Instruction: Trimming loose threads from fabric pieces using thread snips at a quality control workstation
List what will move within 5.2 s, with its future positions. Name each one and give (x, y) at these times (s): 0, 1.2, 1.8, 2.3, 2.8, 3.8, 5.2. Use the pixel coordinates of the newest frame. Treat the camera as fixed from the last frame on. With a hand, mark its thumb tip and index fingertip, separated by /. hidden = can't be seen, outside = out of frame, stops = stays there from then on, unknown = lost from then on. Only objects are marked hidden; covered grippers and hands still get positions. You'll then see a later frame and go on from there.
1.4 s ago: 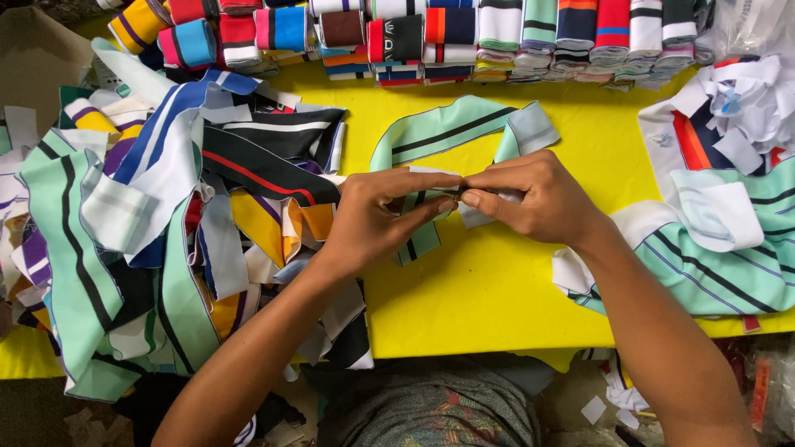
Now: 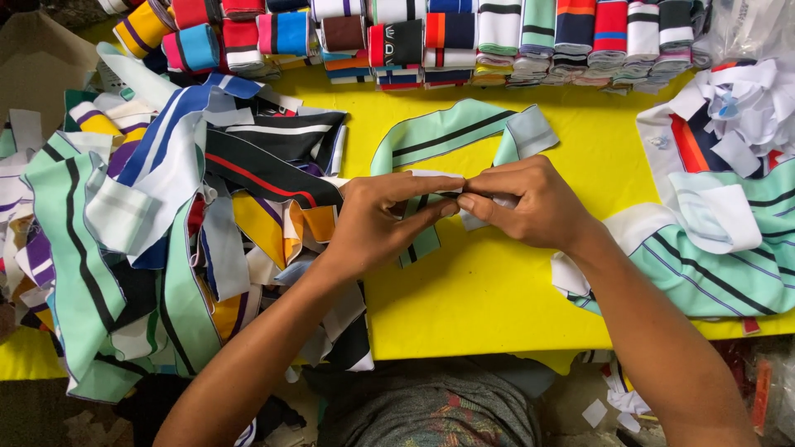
left hand: (456, 201)/(467, 175) (427, 180)/(443, 160) (428, 188)/(438, 168) (436, 196)/(447, 168) (440, 200)/(455, 174) (444, 206)/(462, 180) (445, 210)/(462, 183)
right hand: (461, 193)/(455, 202) (475, 188)/(458, 182) (476, 190)/(459, 183) (477, 191)/(460, 183) (475, 191)/(458, 183) (472, 187)/(456, 187) (465, 193)/(449, 192)

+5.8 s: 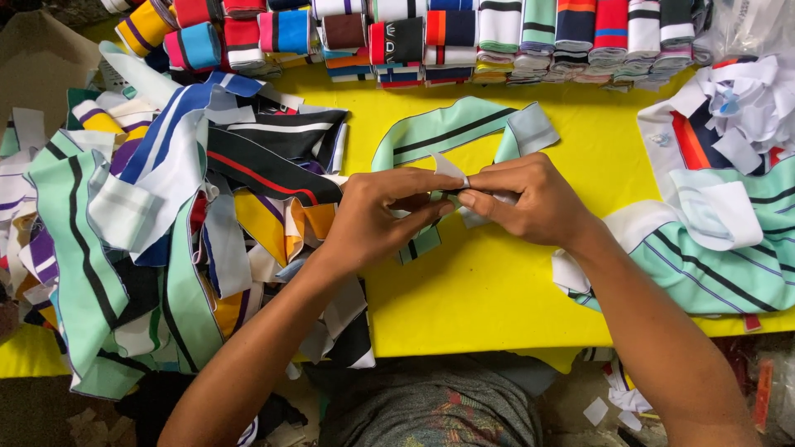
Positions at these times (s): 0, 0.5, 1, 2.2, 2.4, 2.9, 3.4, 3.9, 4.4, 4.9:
thread snips with white-wrapped handle: (494, 196) (495, 196) (495, 198) (497, 202) (496, 201) (488, 186) (527, 192) (570, 200) stops
small white fabric scrap: (448, 168) (450, 170) (448, 166) (449, 168) (449, 168) (425, 147) (454, 181) (583, 159) (764, 140) hidden
left hand: (447, 209)/(464, 181) (449, 209)/(466, 179) (450, 211)/(467, 180) (453, 213)/(471, 179) (452, 213)/(470, 178) (430, 182)/(442, 157) (450, 199)/(443, 171) (565, 170)/(573, 150) (742, 121)/(752, 115) (607, 119)/(597, 124)
right hand: (464, 190)/(449, 192) (465, 190)/(453, 197) (464, 191)/(463, 207) (460, 194)/(482, 216) (461, 194)/(479, 216) (464, 190)/(461, 175) (471, 194)/(443, 161) (573, 172)/(593, 163) (774, 131)/(794, 132) (687, 157)/(687, 144)

